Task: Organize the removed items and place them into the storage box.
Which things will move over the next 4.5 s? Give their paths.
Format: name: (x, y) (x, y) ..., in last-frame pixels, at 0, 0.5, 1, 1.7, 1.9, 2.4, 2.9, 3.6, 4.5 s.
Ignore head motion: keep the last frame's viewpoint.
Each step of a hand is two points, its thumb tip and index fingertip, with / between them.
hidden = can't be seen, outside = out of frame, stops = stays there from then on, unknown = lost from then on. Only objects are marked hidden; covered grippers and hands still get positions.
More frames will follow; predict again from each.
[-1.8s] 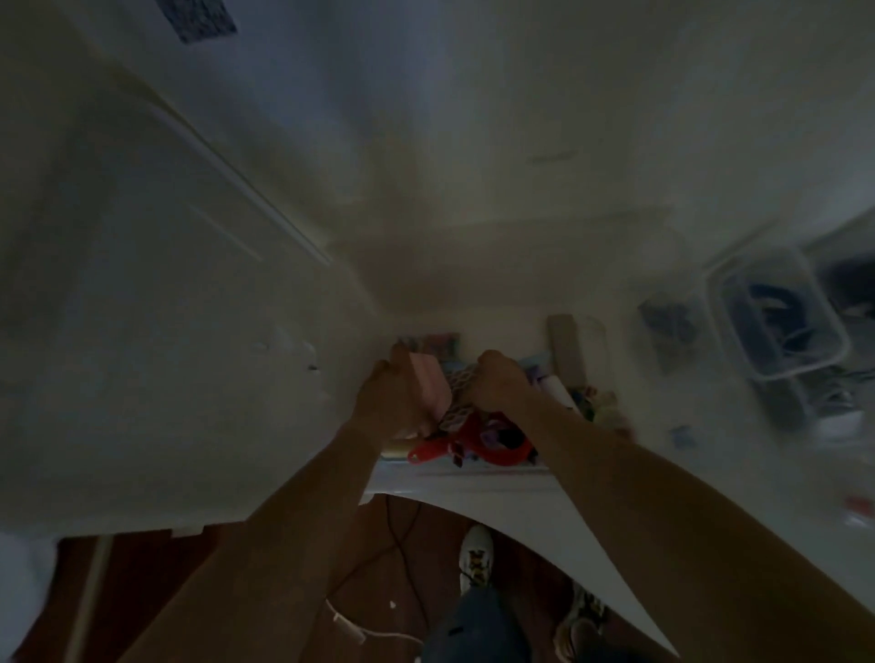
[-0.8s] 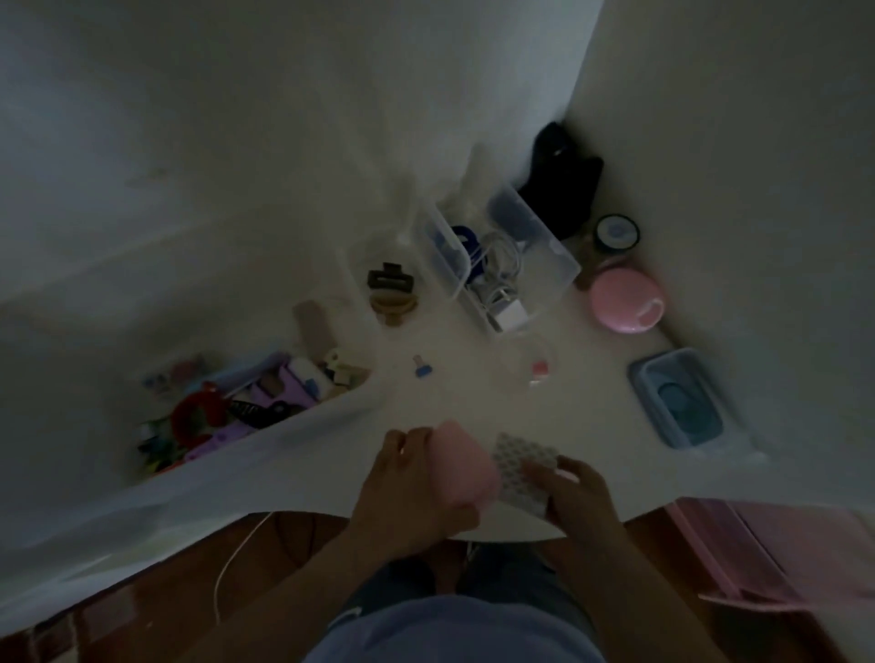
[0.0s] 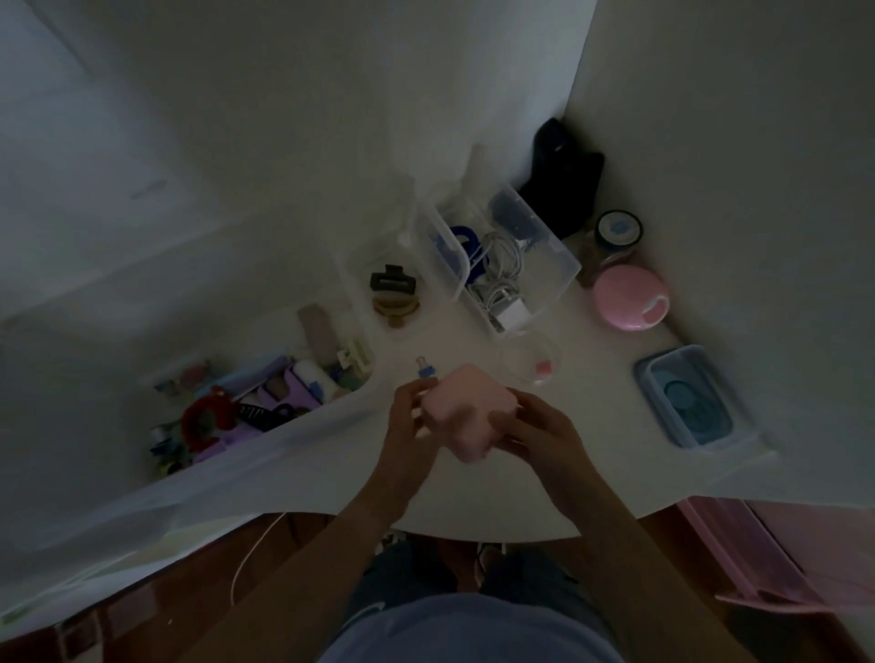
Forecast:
pink square case: (469, 410) (476, 374) (497, 358) (526, 389) (514, 409) (582, 435) (631, 445) (604, 382) hidden
small lattice-patterned box: (488, 446) (469, 432) stops
left hand: (470, 415)/(439, 384) (464, 375)/(448, 358) (471, 340)/(483, 337) (501, 359)/(505, 344) (499, 373)/(505, 364) (565, 408)/(563, 375) (596, 485)/(596, 403) (551, 446)/(539, 420) (153, 431)/(108, 366)
right hand: (491, 415)/(492, 393) (520, 407)/(523, 378) (530, 381)/(539, 354) (590, 379)/(603, 360) (575, 393)/(589, 375) (573, 491)/(604, 384) (664, 445)/(649, 407) (579, 414)/(631, 378) (249, 371)/(240, 315)

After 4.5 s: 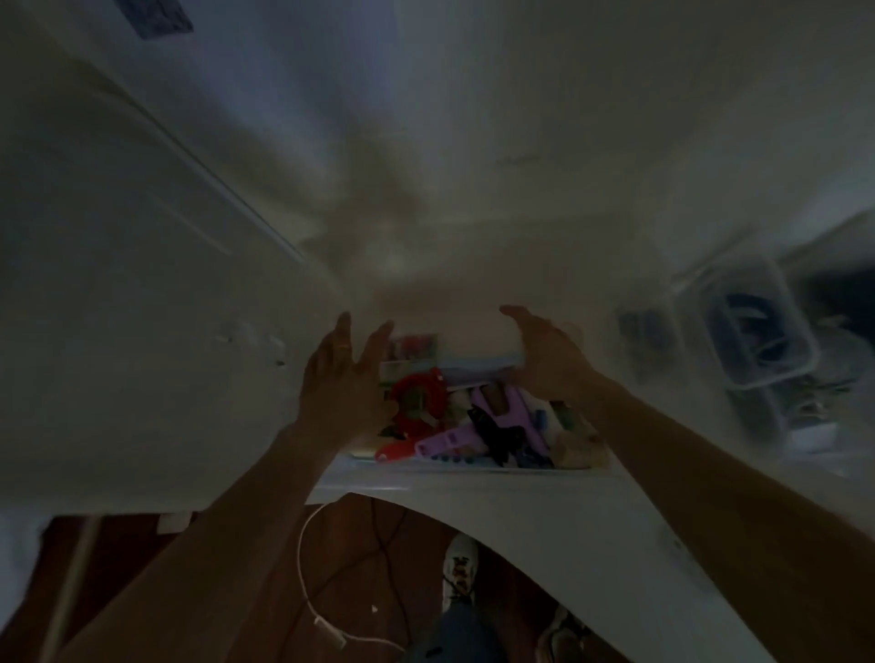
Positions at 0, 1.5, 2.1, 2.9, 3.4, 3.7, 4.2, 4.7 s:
small clear box of colorful binder clips: (410, 350) outside outside outside outside outside (628, 553) (619, 545)
left hand: (397, 400)/(385, 318) outside outside outside outside outside/(764, 591) (628, 600)/(575, 502) (620, 583)/(563, 489)
right hand: (497, 374)/(503, 311) outside outside outside outside (871, 641)/(848, 642) (659, 499)/(652, 510) (660, 453)/(660, 447)

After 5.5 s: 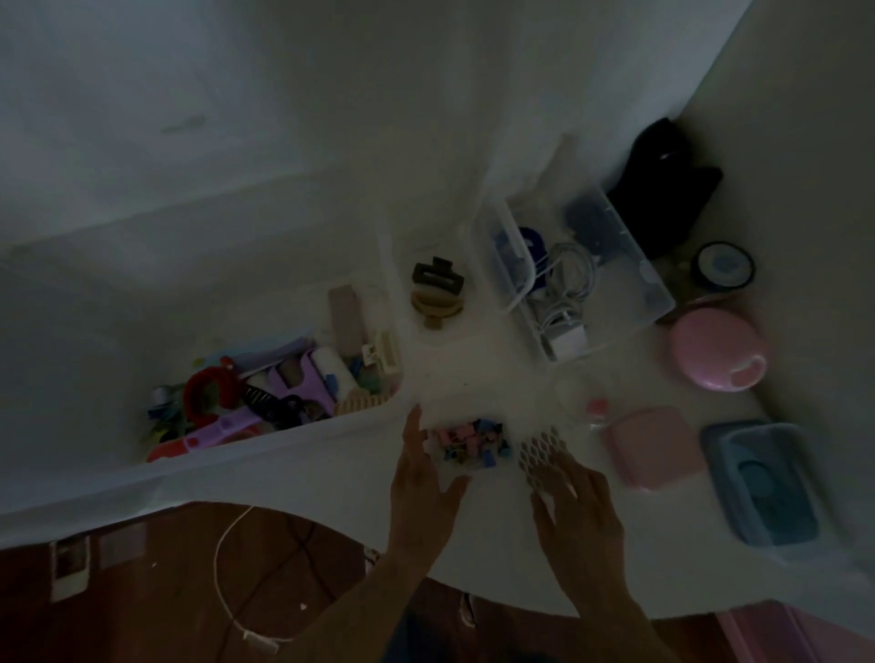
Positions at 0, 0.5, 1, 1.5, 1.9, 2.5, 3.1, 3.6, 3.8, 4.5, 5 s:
small lattice-patterned box: (543, 455) (543, 448) (534, 438) stops
small clear box of colorful binder clips: (469, 444) (477, 377) stops
long clear plastic case: (346, 319) (346, 319) (346, 319) (346, 319) (338, 309) (289, 350) (537, 394) (830, 509) (806, 501) (770, 493) (770, 493)
left hand: (472, 466)/(415, 406) (475, 407)/(421, 349) (455, 453)/(420, 399) (221, 372)/(220, 341) (209, 384)/(204, 355) (215, 345)/(225, 317) (499, 360)/(498, 348) (798, 484)/(795, 469) (788, 479)/(789, 466) (343, 336)/(351, 330) (73, 438)/(73, 474)
right hand: (541, 501)/(543, 470) (528, 495)/(538, 464) (512, 459)/(527, 426) (297, 339)/(321, 312) (335, 328)/(349, 315) (262, 389)/(281, 290) (624, 458)/(619, 412) outside (866, 554)/(866, 561) (414, 373)/(412, 356) (320, 377)/(340, 413)

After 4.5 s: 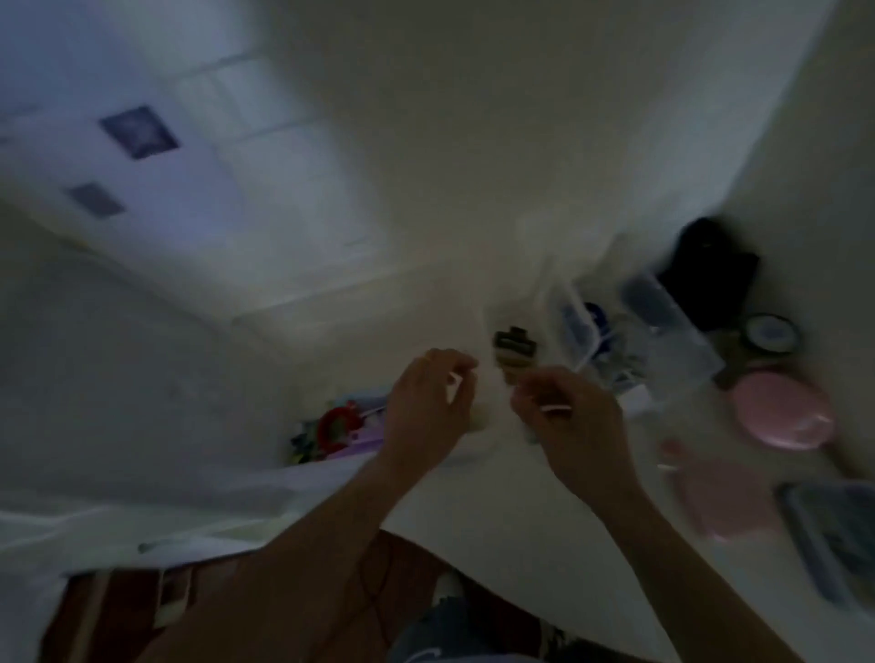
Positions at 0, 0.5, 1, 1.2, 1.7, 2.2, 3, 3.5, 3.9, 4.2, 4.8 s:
zip bag with pastel bands: (365, 401) (365, 401) (365, 401) (367, 397) (385, 347) (397, 373) (500, 438) (507, 542) (531, 498) (532, 510) (532, 510)
cream claw hair clip: (466, 405) (466, 405) (466, 405) (466, 405) (466, 405) (466, 405) (466, 405) (466, 405) (466, 405) (466, 405) (506, 386)
left hand: (468, 371)/(473, 368) (273, 440)/(265, 468) (281, 443)/(269, 467) (273, 442)/(261, 471) (278, 447)/(271, 464) (353, 375)/(355, 347) (477, 420)/(462, 376) (483, 518)/(471, 502) (481, 498)/(475, 489) (402, 422)/(412, 418) (438, 436)/(462, 420)
right hand: (518, 396)/(517, 384) (441, 406)/(453, 434) (393, 392)/(392, 368) (401, 395)/(399, 376) (424, 335)/(421, 335) (449, 364)/(441, 358) (495, 458)/(499, 451) (520, 543)/(528, 541) (530, 538)/(524, 493) (472, 396)/(472, 394) (451, 397)/(443, 371)

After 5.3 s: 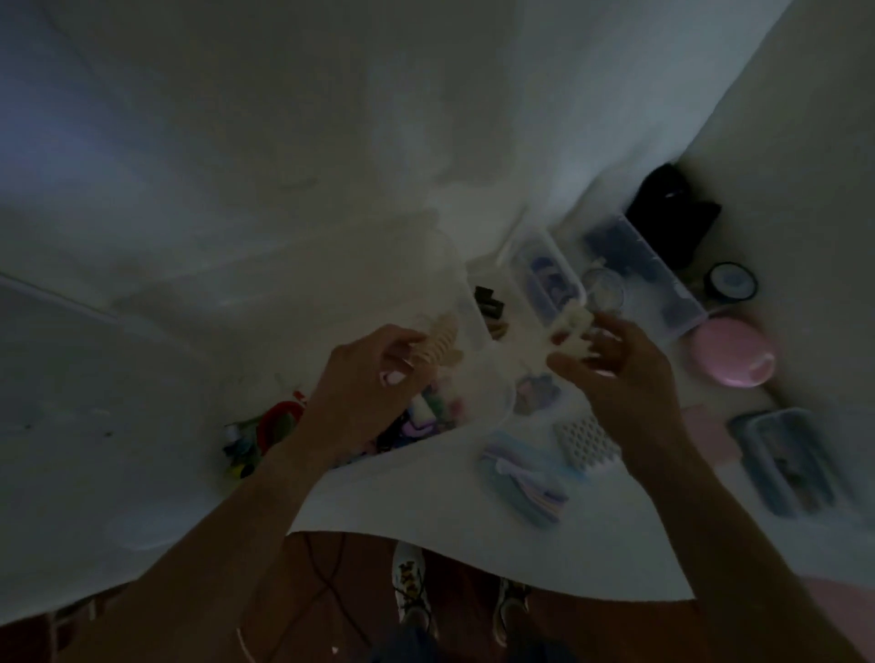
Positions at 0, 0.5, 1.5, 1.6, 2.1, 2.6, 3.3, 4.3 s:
tan claw hair clip: (436, 343) (620, 505) (636, 479) stops
cream claw hair clip: (573, 329) (689, 533) (663, 510) stops
purple lint roller: (410, 420) (410, 420) (410, 420) (410, 420) (369, 416) (341, 354) (561, 351) (500, 527)
black looped hair clip: (391, 415) (391, 415) (391, 415) (391, 415) (407, 414) (414, 335) (654, 357) (580, 437)
left hand: (432, 359)/(428, 341) (627, 544)/(619, 522) (355, 404)/(358, 385) (303, 412)/(301, 387) (351, 442)/(340, 418) (294, 391)/(295, 377) (513, 405)/(517, 378) (478, 569)/(468, 541)
right hand: (549, 357)/(580, 315) (687, 542)/(710, 529) (500, 388)/(506, 356) (432, 385)/(429, 354) (393, 404)/(393, 389) (421, 345)/(417, 306) (621, 357)/(621, 343) (553, 422)/(558, 432)

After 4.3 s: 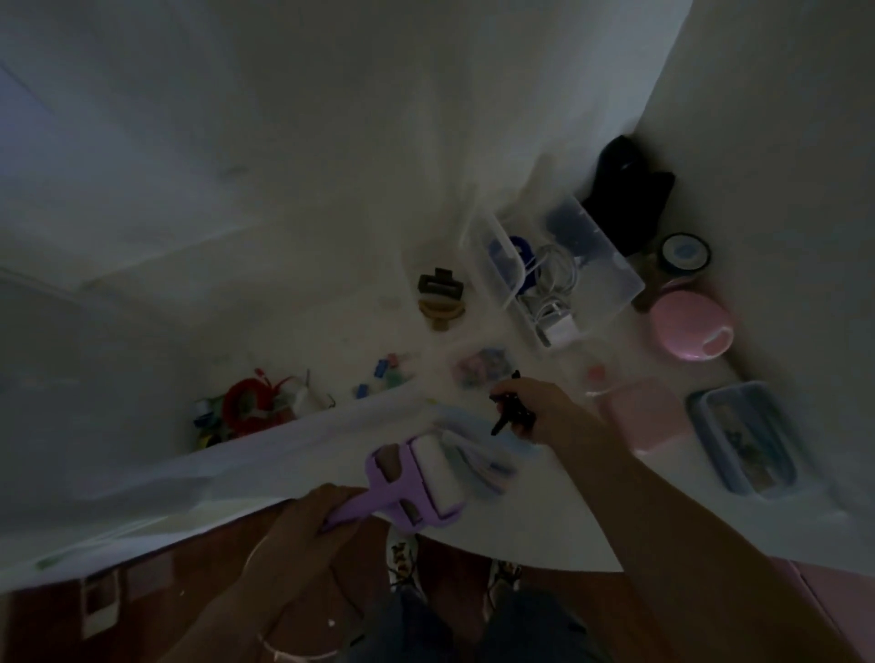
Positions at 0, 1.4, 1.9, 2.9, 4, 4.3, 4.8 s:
purple lint roller: (407, 485) (395, 456) stops
black looped hair clip: (511, 407) (566, 421) (579, 518) (582, 505) (582, 505) (582, 505) (588, 510)
left hand: (371, 518)/(371, 496) (345, 485)/(336, 450) (555, 507)/(551, 479) (529, 399)/(533, 383) (436, 385)/(448, 348) (576, 499)/(591, 450) (588, 487)/(592, 453)
right hand: (492, 394)/(495, 404) (557, 389)/(563, 407) (594, 511)/(592, 523) (636, 439)/(641, 442) (596, 419)/(616, 406) (577, 530)/(611, 447) (598, 494)/(603, 443)

